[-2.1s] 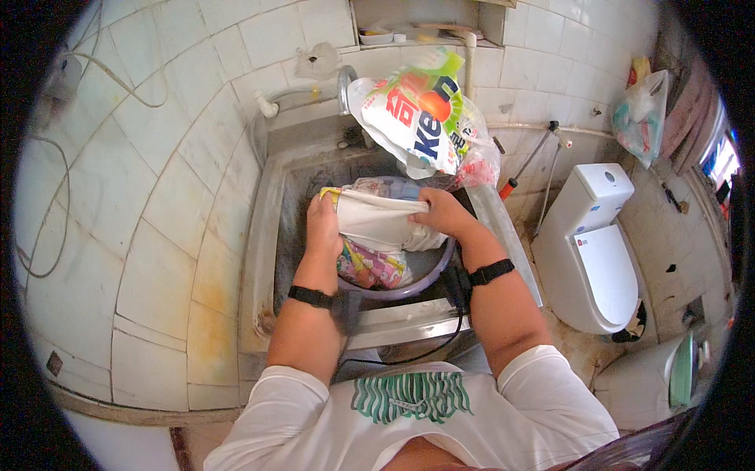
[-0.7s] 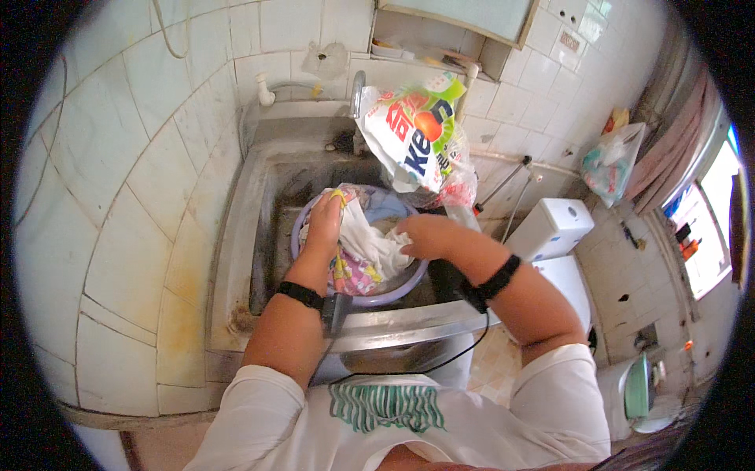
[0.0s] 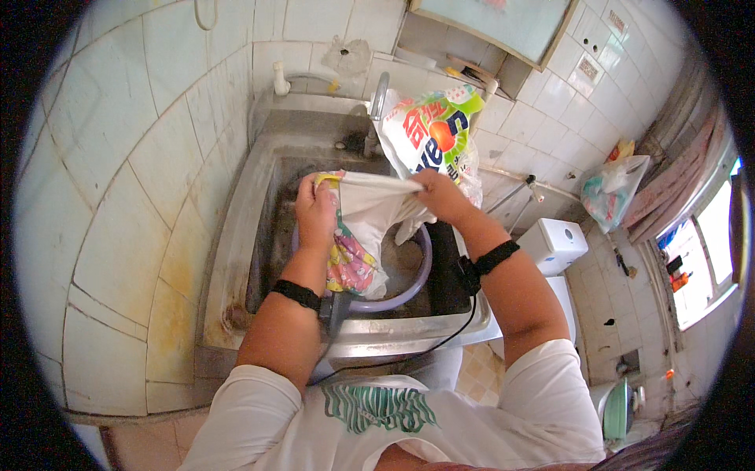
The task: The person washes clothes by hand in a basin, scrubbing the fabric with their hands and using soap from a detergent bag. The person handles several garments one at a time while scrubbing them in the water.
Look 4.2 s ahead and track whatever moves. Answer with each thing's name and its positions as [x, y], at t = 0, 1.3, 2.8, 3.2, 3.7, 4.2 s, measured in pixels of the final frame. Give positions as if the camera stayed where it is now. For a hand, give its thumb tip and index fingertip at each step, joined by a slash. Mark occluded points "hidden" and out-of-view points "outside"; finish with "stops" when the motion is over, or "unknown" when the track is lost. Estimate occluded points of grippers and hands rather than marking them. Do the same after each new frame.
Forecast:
white garment with colorful print: [363, 224] [383, 240] [373, 267] [374, 254] [374, 223] [373, 215]
left hand: [323, 185]/[329, 176] [375, 214]/[381, 209] [380, 221]/[395, 225] [374, 205]/[377, 209] [356, 199]/[364, 175] [369, 169]/[367, 155]
right hand: [417, 194]/[411, 186] [407, 216]/[399, 211] [367, 231]/[370, 232] [388, 217]/[383, 224] [417, 185]/[414, 177] [417, 170]/[413, 149]

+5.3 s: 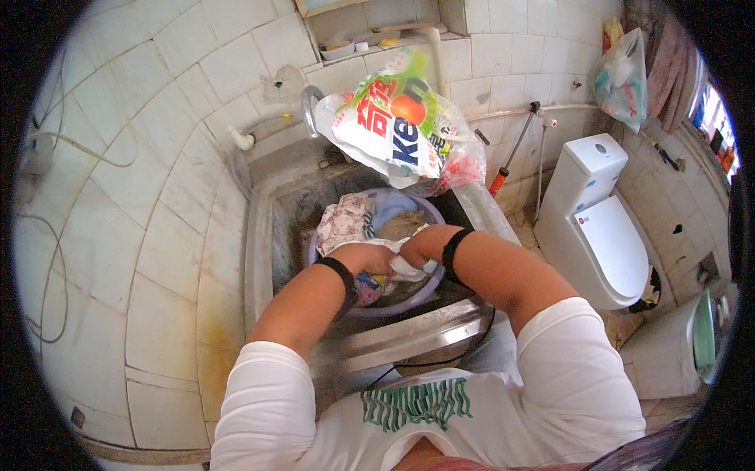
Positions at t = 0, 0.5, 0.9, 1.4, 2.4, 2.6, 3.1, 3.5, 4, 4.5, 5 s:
white garment with colorful print: [387, 264] [374, 256] [392, 250] [392, 256] [393, 263] [393, 263] [394, 261] [392, 264] [387, 267] [394, 259] [395, 261]
left hand: [388, 272]/[393, 269] [353, 228]/[359, 224] [358, 210]/[364, 208] [380, 226]/[401, 223] [388, 222]/[404, 219] [394, 220]/[409, 220] [393, 222]/[407, 218] [393, 223]/[409, 221] [383, 226]/[401, 226] [390, 219]/[408, 217] [392, 221]/[408, 222]
right hand: [421, 264]/[420, 259] [387, 227]/[381, 222] [385, 222]/[384, 223] [383, 220]/[392, 221] [385, 226]/[395, 229] [383, 228]/[394, 231] [387, 222]/[396, 227] [382, 225]/[393, 229] [374, 243]/[383, 243] [386, 222]/[394, 226] [388, 224]/[398, 228]

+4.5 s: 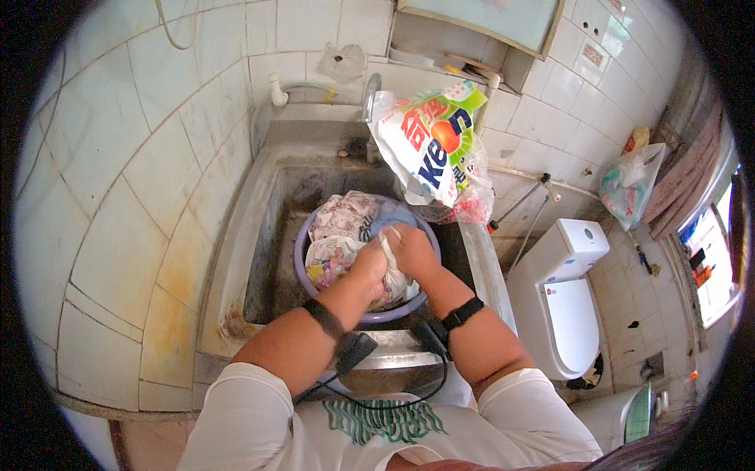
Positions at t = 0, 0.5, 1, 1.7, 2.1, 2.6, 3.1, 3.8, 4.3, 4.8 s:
white garment with colorful print: [380, 268] [381, 271] [393, 265] [385, 254] [375, 255] [372, 252] [381, 245] [387, 245] [376, 271] [372, 275]
left hand: [388, 229]/[406, 233] [391, 231]/[405, 237] [410, 245]/[415, 245] [372, 216]/[390, 222] [376, 223]/[381, 218] [350, 213]/[343, 199] [336, 208]/[320, 200] [343, 200]/[342, 204] [379, 250]/[379, 254] [384, 301]/[373, 300]
right hand: [387, 230]/[391, 236] [389, 232]/[394, 240] [415, 215]/[420, 224] [414, 228]/[414, 210] [399, 252]/[398, 242] [404, 246]/[404, 233] [431, 207]/[421, 203] [441, 200]/[431, 194] [408, 253]/[398, 239] [398, 293]/[397, 289]

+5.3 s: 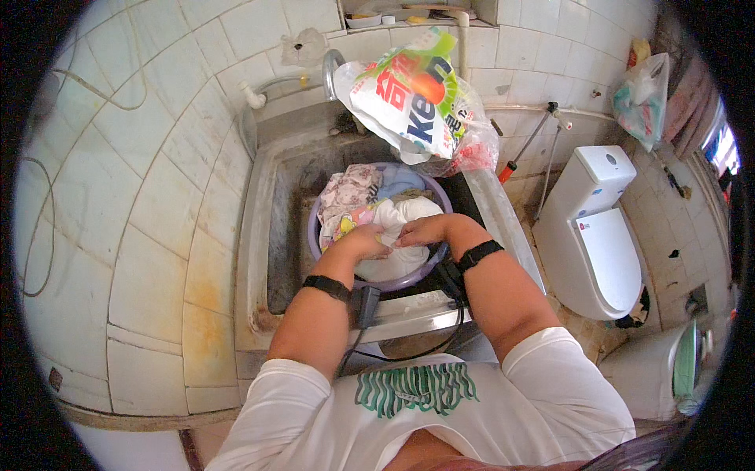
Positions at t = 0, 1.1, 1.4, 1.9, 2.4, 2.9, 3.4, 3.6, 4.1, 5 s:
left hand: [390, 258]/[384, 232] [384, 255]/[363, 233] [386, 261]/[379, 244] [388, 249]/[378, 237] [392, 244]/[381, 235] [392, 241]/[384, 227] [382, 331]/[378, 348] [383, 347]/[377, 364] [358, 366]/[349, 375] [403, 367]/[435, 367]
right hand: [399, 247]/[403, 241] [425, 259]/[417, 249] [420, 255]/[413, 246] [415, 250]/[407, 240] [410, 231]/[407, 226] [415, 228]/[412, 227] [405, 238]/[408, 237] [405, 238]/[409, 235] [404, 238]/[406, 235] [410, 239]/[414, 237]

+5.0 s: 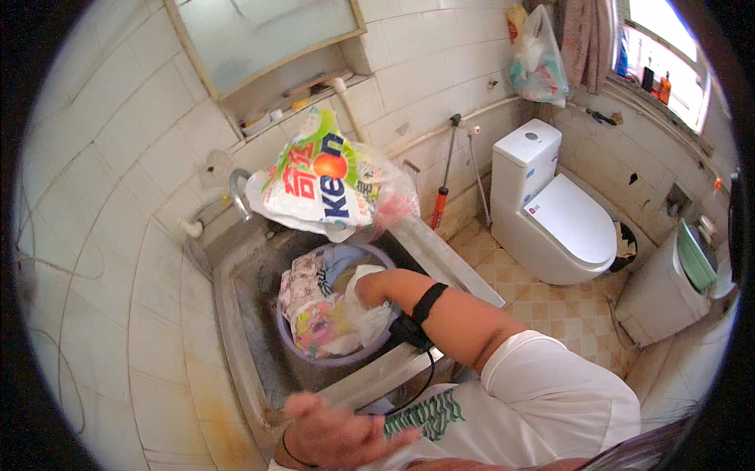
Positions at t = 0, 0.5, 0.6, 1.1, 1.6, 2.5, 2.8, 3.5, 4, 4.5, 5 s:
white garment with colorful print: [342, 316] [354, 320] [353, 318] [351, 319] [352, 316] [375, 301] [367, 304] [359, 318] [349, 307] [332, 309] [333, 316]
left hand: [374, 427]/[393, 421] [343, 305]/[338, 296] [343, 309]/[336, 304] [334, 332]/[322, 328] [334, 331]/[325, 328] [366, 293]/[362, 292] [349, 302]/[349, 303] [346, 301]/[343, 299] [333, 290]/[333, 284] [304, 281]/[314, 275] [317, 288]/[334, 279]
right hand: [370, 304]/[373, 300] [372, 306]/[375, 302] [369, 303]/[372, 298] [366, 294]/[370, 291] [349, 285]/[348, 279] [386, 297]/[387, 288] [387, 308]/[382, 298] [378, 308]/[368, 305] [335, 272]/[338, 272] [319, 302]/[316, 286] [316, 302]/[325, 298]

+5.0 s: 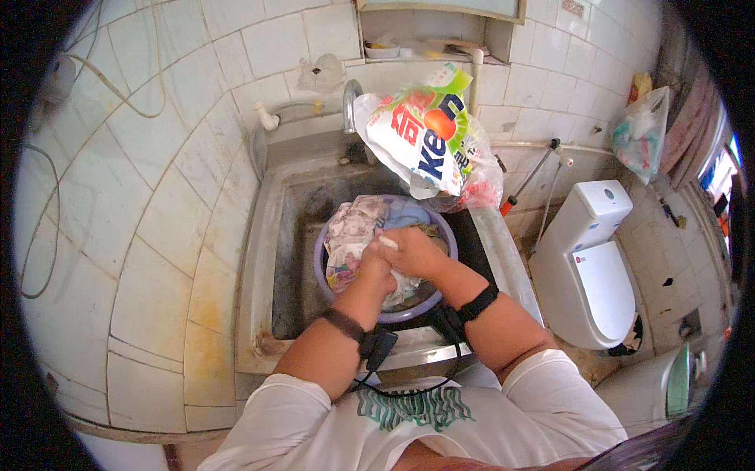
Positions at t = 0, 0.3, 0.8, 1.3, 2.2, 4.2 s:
white garment with colorful print: [383, 266] [388, 264] [403, 257] [406, 256] [393, 270] [403, 258]
left hand: [380, 231]/[399, 231] [389, 226]/[410, 225] [390, 216]/[408, 220] [394, 237]/[395, 238] [388, 262]/[389, 250] [383, 224]/[398, 222]
right hand: [378, 244]/[385, 244] [392, 227]/[396, 233] [414, 209]/[418, 221] [426, 203]/[435, 210] [418, 268]/[403, 251] [390, 230]/[393, 220]

